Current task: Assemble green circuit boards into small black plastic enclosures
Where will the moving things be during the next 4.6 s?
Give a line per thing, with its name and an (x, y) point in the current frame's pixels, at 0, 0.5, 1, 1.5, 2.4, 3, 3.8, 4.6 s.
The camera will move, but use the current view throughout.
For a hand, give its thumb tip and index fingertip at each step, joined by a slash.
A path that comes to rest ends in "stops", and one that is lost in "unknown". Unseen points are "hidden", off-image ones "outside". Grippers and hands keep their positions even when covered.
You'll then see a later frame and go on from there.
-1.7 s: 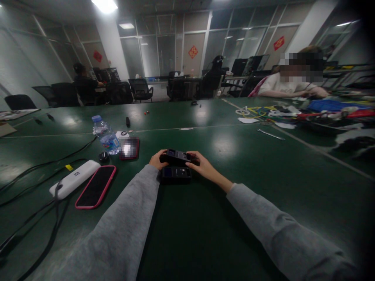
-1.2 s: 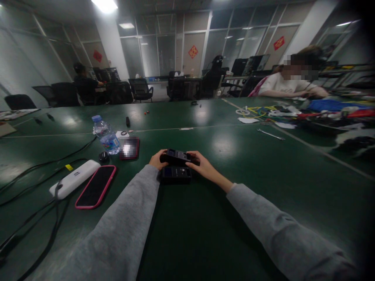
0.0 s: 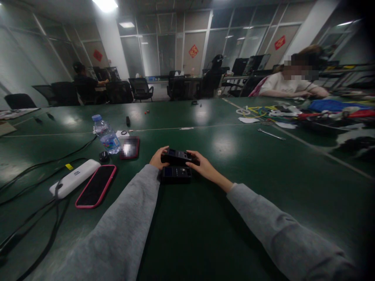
black plastic enclosure: (179, 158) (181, 158) (182, 159) (181, 156) (171, 150) stops
left hand: (168, 164)/(168, 147) (167, 163)/(173, 147) (170, 162)/(175, 153) (172, 160)/(176, 153) (171, 154)/(162, 144) stops
right hand: (188, 163)/(187, 151) (188, 163)/(187, 151) (188, 163)/(187, 153) (189, 155)/(185, 153) (176, 152)/(177, 145) (175, 152)/(175, 147) (174, 155)/(177, 148) (173, 156)/(177, 148)

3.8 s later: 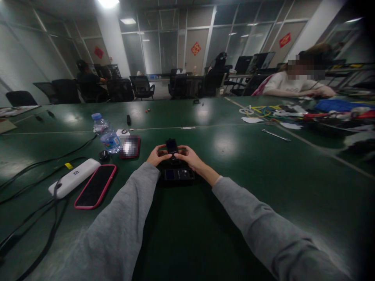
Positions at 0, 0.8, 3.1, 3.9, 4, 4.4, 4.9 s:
black plastic enclosure: (172, 150) (172, 148) (175, 151) (189, 134) (191, 139) (187, 145) (183, 147)
left hand: (172, 155)/(166, 146) (171, 153)/(166, 145) (161, 146)/(160, 143) (168, 148)/(163, 143) (173, 153)/(165, 143) (177, 162)/(169, 143) (174, 159)/(169, 144)
right hand: (176, 155)/(178, 148) (175, 157)/(178, 148) (180, 149)/(180, 148) (188, 142)/(193, 132) (190, 145)/(195, 135) (186, 150)/(191, 141) (189, 146)/(187, 140)

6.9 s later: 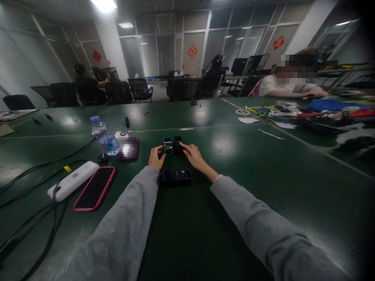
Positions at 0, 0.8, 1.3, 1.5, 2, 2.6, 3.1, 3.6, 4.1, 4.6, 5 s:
black plastic enclosure: (176, 176) (175, 175) (172, 178) (172, 181) (170, 163) (172, 159) (173, 161) (173, 163) (174, 161) stops
left hand: (164, 155)/(163, 146) (167, 159)/(171, 163) (167, 159)/(171, 163) (167, 159)/(172, 162) (162, 154)/(167, 156) (169, 161)/(166, 153) (167, 159)/(164, 152) (167, 160)/(164, 154) (171, 163)/(165, 154) (171, 165)/(165, 152) (170, 164)/(163, 151)
right hand: (185, 150)/(181, 143) (174, 177)/(174, 171) (175, 189)/(172, 174) (176, 194)/(172, 178) (167, 175)/(172, 162) (168, 167)/(174, 158) (175, 163)/(173, 156) (175, 165)/(173, 156) (176, 163)/(175, 155) (176, 162)/(174, 155) (170, 170)/(175, 153)

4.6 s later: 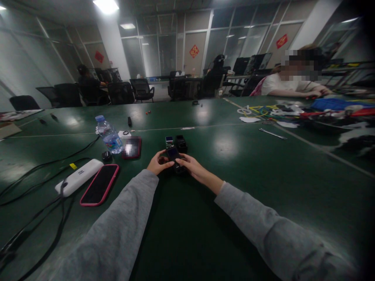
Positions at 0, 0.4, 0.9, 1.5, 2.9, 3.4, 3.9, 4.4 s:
black plastic enclosure: (176, 159) (175, 157) (175, 156) (177, 156) (210, 136) (207, 141) stops
right hand: (178, 160)/(176, 153) (172, 167)/(177, 151) (174, 167)/(177, 151) (177, 164)/(180, 152) (208, 141)/(214, 132) (205, 143)/(211, 136) (198, 145)/(196, 142) (179, 163)/(181, 157)

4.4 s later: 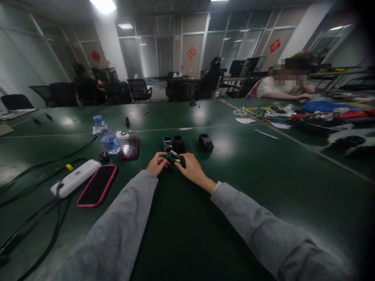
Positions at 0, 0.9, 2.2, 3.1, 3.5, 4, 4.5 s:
green circuit board with screen: (175, 158) (173, 162) (191, 141) stops
left hand: (167, 161)/(166, 155) (166, 159)/(165, 157) (166, 159)/(165, 156) (166, 159)/(165, 156) (166, 160)/(166, 157) (164, 157)/(164, 154) (178, 156)/(182, 148)
right hand: (177, 163)/(179, 157) (173, 173)/(175, 164) (189, 148)/(193, 140) (189, 145)/(193, 137) (192, 150)/(192, 143) (196, 146)/(196, 140) (203, 147)/(204, 139)

